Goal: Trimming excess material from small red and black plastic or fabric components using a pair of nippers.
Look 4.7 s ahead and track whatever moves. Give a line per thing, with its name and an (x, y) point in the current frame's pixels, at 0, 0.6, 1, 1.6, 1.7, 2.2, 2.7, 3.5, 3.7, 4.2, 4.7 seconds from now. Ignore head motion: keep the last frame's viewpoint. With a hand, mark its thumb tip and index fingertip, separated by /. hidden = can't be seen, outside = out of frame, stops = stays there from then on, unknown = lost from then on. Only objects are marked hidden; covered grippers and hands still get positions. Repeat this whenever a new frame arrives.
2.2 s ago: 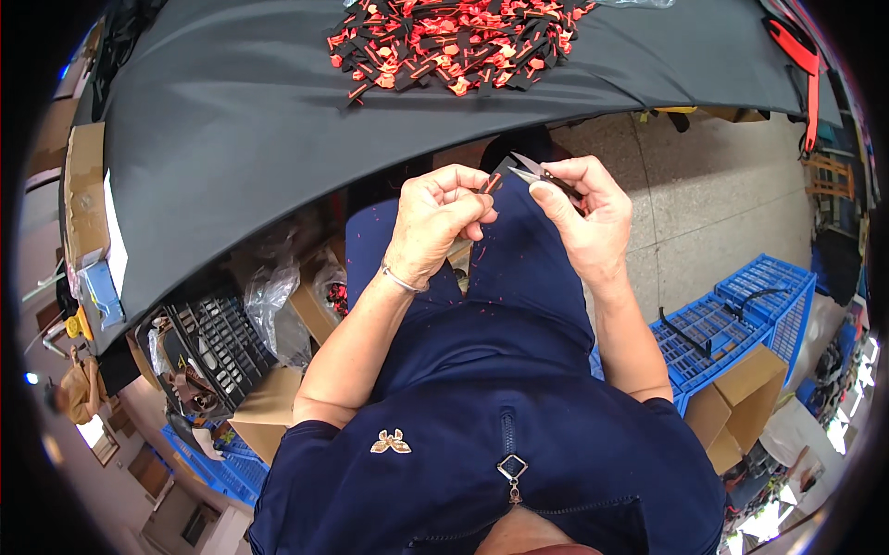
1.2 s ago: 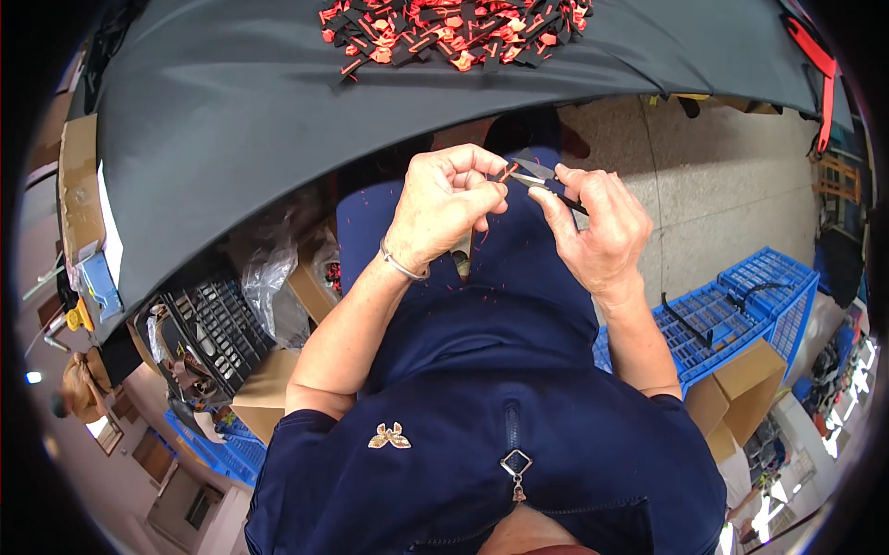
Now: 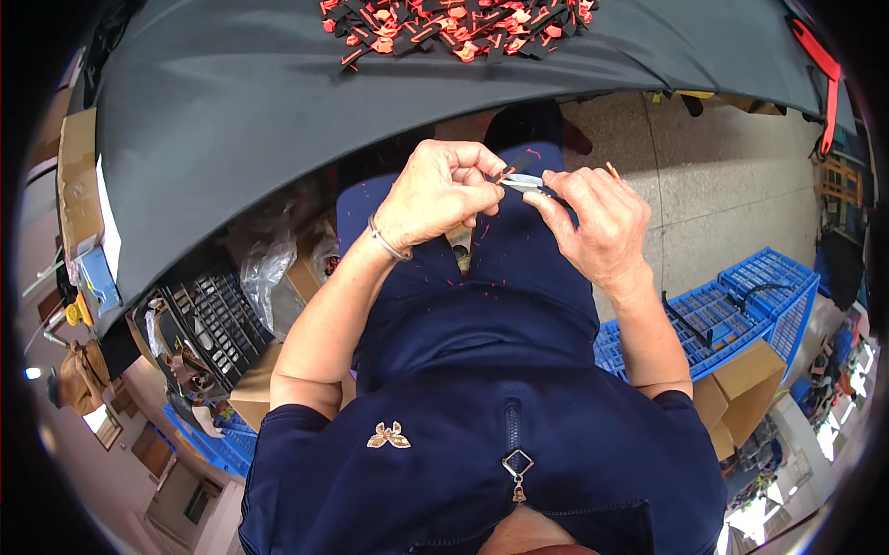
metal thread snips: (539, 187) (561, 175) (562, 179) (570, 204) (568, 204) (557, 203) (549, 193) (515, 196) (490, 226) (522, 192) (554, 173)
red and black zipper pull: (508, 171) (524, 194) (536, 201) (522, 189) (520, 189) (518, 192) (523, 218) (495, 200) (478, 169) (477, 175) (298, 256)
left hand: (498, 192)/(503, 183) (513, 203)/(518, 202) (529, 209)/(530, 192) (512, 200)/(516, 198) (509, 198)/(515, 195) (506, 203)/(515, 196) (522, 215)/(521, 196) (492, 204)/(500, 195) (463, 174)/(478, 175) (463, 185)/(479, 176) (298, 261)/(300, 254)
right hand: (538, 197)/(557, 186) (541, 188)/(551, 172) (544, 187)/(547, 180) (563, 213)/(584, 198) (560, 214)/(580, 201) (551, 212)/(572, 200) (532, 199)/(533, 201) (513, 197)/(515, 189) (477, 235)/(484, 233) (513, 195)/(528, 183) (553, 178)/(552, 169)

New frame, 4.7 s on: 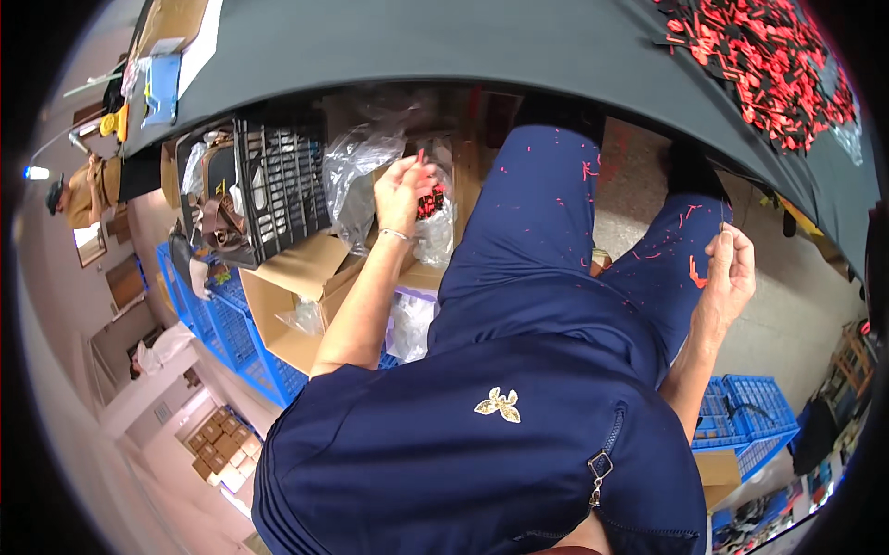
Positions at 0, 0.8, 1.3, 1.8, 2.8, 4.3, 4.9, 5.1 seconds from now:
metal thread snips: (724, 230) (720, 226) (724, 222) (749, 204) (737, 191) (745, 223) (738, 216) (735, 216)
red and black zipper pull: (671, 40) (671, 40) (659, 28) outside (732, 155) (729, 191) stops
left hand: (420, 163)/(423, 157) (653, 58)/(677, 51) (654, 36)/(655, 25) outside (711, 174)/(712, 169) (700, 181)/(709, 187) (702, 185)/(712, 192) (695, 182)/(706, 193)
right hand: (724, 235)/(721, 226) (711, 229)/(704, 215) (717, 224)/(709, 209) (744, 186)/(743, 179) (725, 174)/(743, 157) (733, 230)/(759, 216) (727, 230)/(753, 213) (729, 225)/(752, 214)

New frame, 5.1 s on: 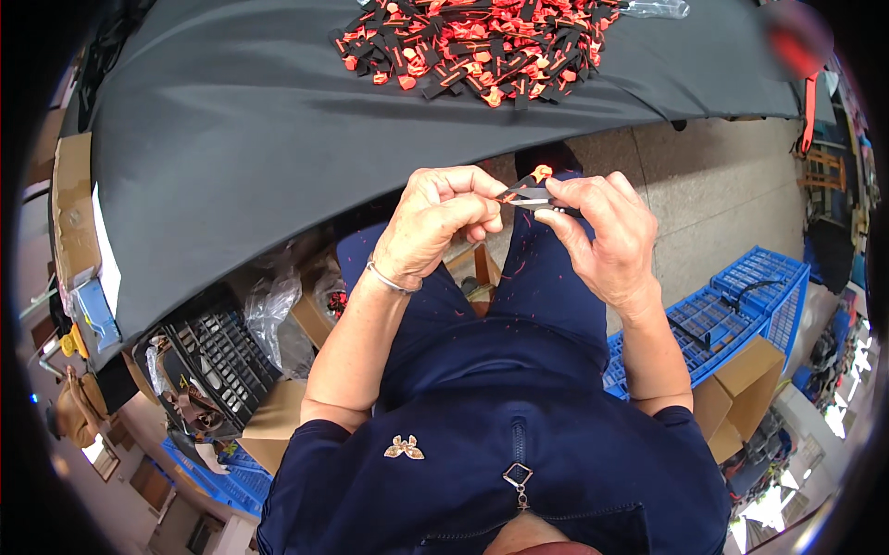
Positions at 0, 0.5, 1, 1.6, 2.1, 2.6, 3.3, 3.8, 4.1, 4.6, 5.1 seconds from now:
metal thread snips: (547, 200) (576, 197) (515, 205) (538, 177) (549, 160) (563, 182) (567, 170) (564, 181) (572, 179) (580, 172) (593, 187)
red and black zipper pull: (522, 185) (524, 183) (516, 176) (512, 143) (514, 158) (541, 153) (538, 163) (532, 157) (531, 157) (545, 184) (549, 164)
left hand: (484, 202)/(506, 201) (502, 200)/(513, 197) (493, 211)/(507, 196) (492, 173)/(497, 168) (492, 181)/(504, 175) (512, 178)/(528, 172) (517, 181)/(527, 175) (504, 173)/(518, 167) (505, 171)/(519, 167) (530, 204)/(531, 184) (527, 182)/(527, 173)
right hand: (549, 210)/(562, 185) (542, 203)/(560, 168) (521, 210)/(528, 186) (532, 189)/(556, 166) (553, 169)/(569, 167) (529, 178)/(534, 171) (559, 169)/(564, 164) (546, 193)/(570, 172) (553, 189)/(571, 174) (550, 169)/(551, 163) (564, 187)/(579, 161)

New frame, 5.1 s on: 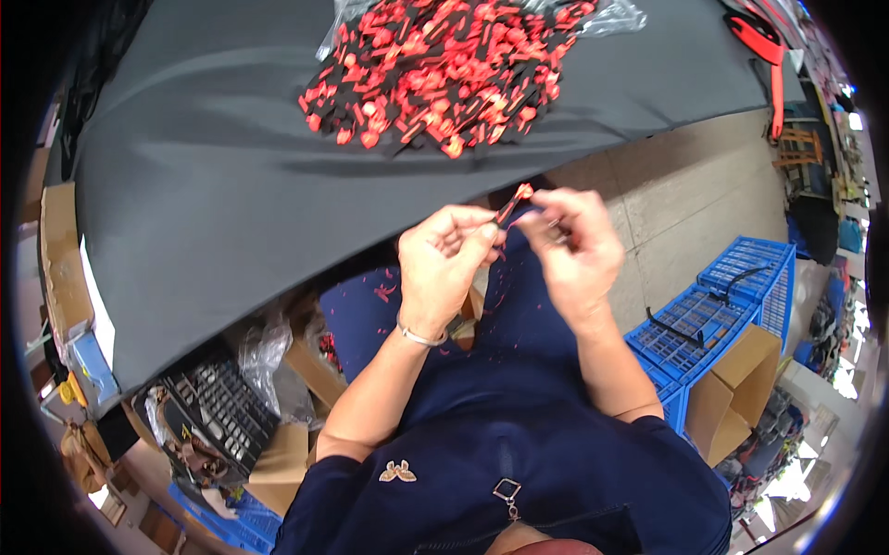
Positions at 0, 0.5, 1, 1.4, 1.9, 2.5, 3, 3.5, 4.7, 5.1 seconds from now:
metal thread snips: (556, 225) (508, 227) (545, 199) (532, 222) (527, 209) (545, 193) (537, 214) (537, 215) (515, 205) (496, 238)
red and black zipper pull: (511, 207) (500, 200) (479, 189) (479, 201) (480, 216) hidden hidden hidden hidden hidden
red and black zipper pull: hidden hidden hidden hidden hidden hidden hidden hidden (483, 189) (470, 213)
left hand: (491, 228)/(491, 217) (486, 228)/(490, 220) (457, 204)/(466, 200) unknown
right hand: (528, 227)/(539, 201) (509, 221)/(513, 204) (526, 212)/(539, 183) (516, 233)/(536, 208) (532, 219)/(537, 211) (551, 201)/(548, 185) (535, 217)/(537, 202) (540, 225)/(543, 216) (477, 199)/(485, 197) (468, 230)/(474, 222)

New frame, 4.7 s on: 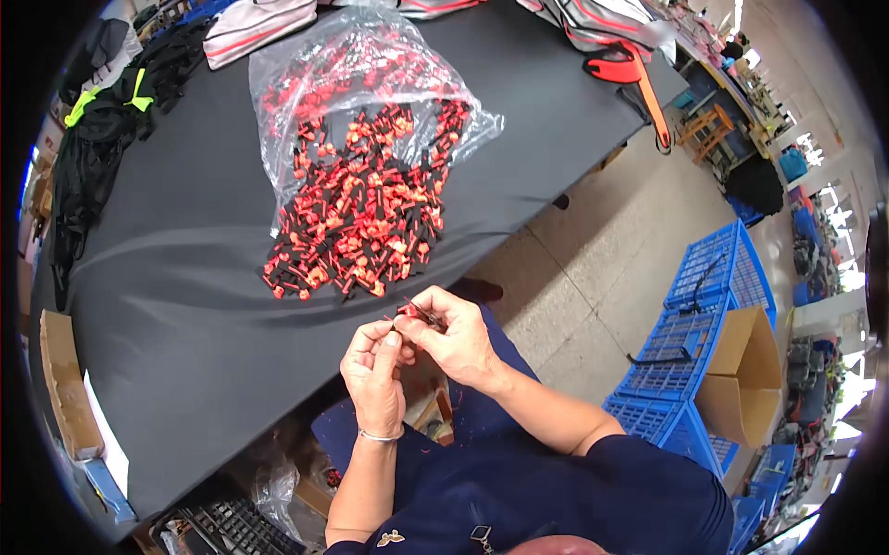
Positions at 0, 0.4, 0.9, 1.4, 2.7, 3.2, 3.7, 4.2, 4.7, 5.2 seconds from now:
metal thread snips: (429, 319) (426, 347) (449, 324) (444, 327) (459, 314) (462, 329) (457, 335) (458, 333) (446, 338) (430, 331)
red and black zipper pull: (404, 315) (403, 334) (406, 316) (414, 323) (441, 326) (436, 339) (425, 327) (431, 334) (414, 340) (354, 389)
left hand: (394, 334)/(393, 327) (404, 356)/(405, 350) (399, 342)/(401, 330) (400, 341)/(406, 334) (426, 347)/(426, 339) (425, 355)/(431, 349) (419, 347)/(421, 341) (427, 349)/(429, 340) (408, 357)/(413, 347) (353, 410)/(354, 400)
right hand: (401, 323)/(407, 320) (403, 346)/(407, 340) (437, 338)/(447, 313) (437, 337)/(445, 317) (444, 322)/(448, 310) (440, 334)/(436, 317) (448, 343)/(459, 328) (451, 339)/(460, 327) (440, 346)/(449, 332) (430, 337)/(432, 325)

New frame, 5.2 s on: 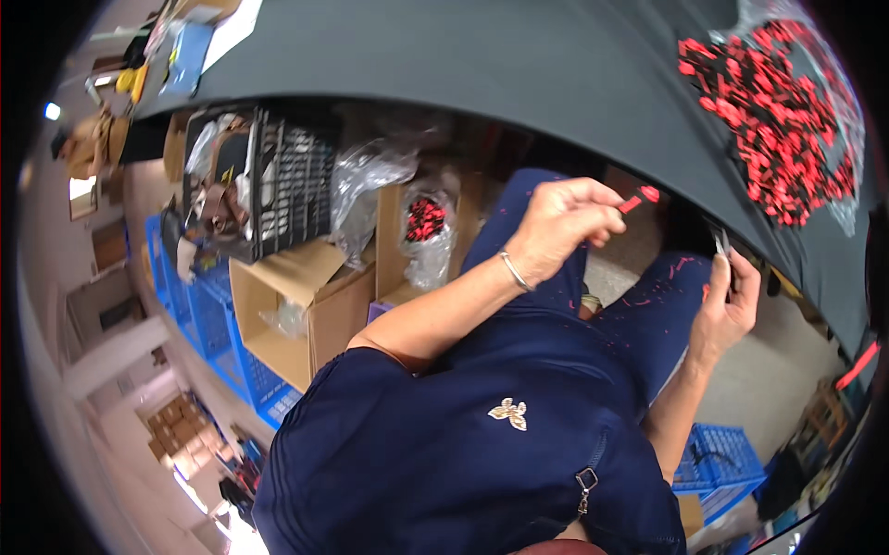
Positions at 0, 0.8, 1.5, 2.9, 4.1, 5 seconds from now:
metal thread snips: (725, 254) (711, 244) (721, 271) (763, 270) (742, 285) (731, 287)
red and black zipper pull: hidden hidden hidden (728, 235) (729, 254) (723, 269)
left hand: (610, 212)/(617, 205) (452, 166)/(455, 143) (716, 70)/(718, 63) (719, 249)/(718, 237) (720, 261)/(721, 254) (717, 274)/(717, 268)
right hand: (722, 258)/(728, 252) (711, 251)/(717, 243) (716, 267)/(721, 263) (754, 246)/(768, 238) (728, 279)/(754, 281) (722, 274)/(725, 273)

